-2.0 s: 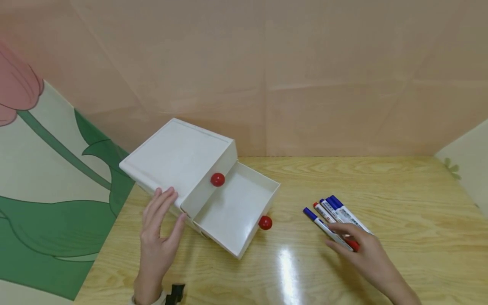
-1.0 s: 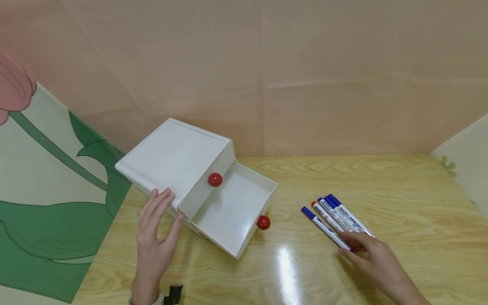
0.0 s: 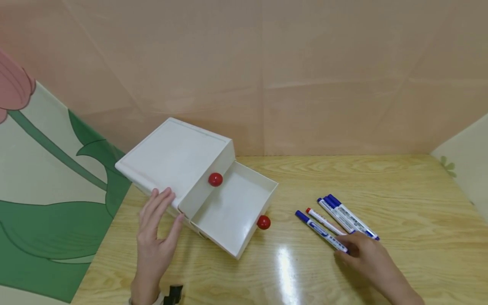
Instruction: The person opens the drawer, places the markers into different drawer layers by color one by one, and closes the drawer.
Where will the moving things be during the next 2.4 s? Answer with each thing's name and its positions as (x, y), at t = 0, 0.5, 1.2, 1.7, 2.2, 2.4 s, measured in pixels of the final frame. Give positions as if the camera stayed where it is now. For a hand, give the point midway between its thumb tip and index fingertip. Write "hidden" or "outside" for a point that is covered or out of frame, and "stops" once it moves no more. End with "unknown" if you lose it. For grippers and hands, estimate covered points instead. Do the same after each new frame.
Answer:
blue double-ended marker with blue label: (322, 231) (320, 230) (317, 232) (313, 232) (308, 227) (305, 225)
right hand: (345, 248) (344, 242) (344, 235) (342, 232) (338, 224) (336, 221)

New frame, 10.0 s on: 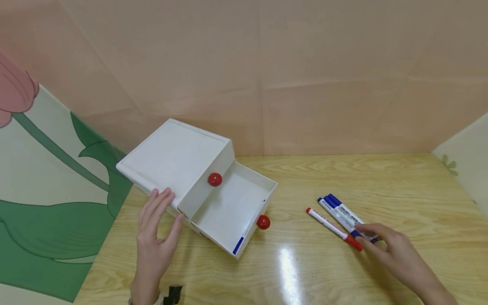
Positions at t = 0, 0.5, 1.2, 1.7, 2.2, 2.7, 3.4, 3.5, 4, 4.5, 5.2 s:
white marker with blue cap: (339, 219) (339, 219) (340, 221) (342, 221) (344, 218) (345, 215) (342, 210) (341, 209) (331, 207) (326, 207) (321, 212)
right hand: (365, 235) (366, 239) (366, 241) (368, 239) (368, 232) (370, 224) (370, 217) (369, 216) (361, 213) (358, 210) (354, 208)

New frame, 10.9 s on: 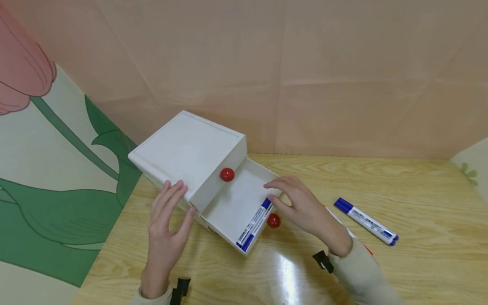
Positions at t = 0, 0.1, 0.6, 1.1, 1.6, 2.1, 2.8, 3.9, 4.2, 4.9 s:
right hand: (276, 193) (279, 194) (293, 198) (307, 203) (324, 208) (338, 211) (362, 211) (381, 225) (380, 230) (380, 236)

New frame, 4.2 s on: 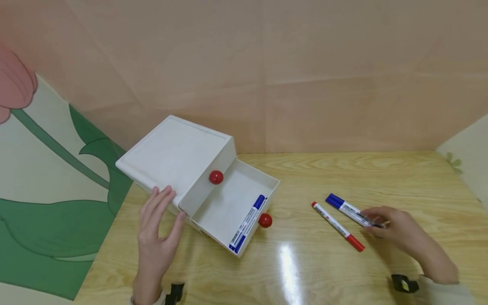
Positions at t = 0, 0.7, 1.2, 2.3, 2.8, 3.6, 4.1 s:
white marker with two blue ends: (355, 218) (354, 220) (352, 221) (353, 201) (347, 200) (329, 198) (323, 196)
right hand: (371, 223) (371, 229) (372, 228) (373, 205) (371, 202) (357, 198) (352, 195)

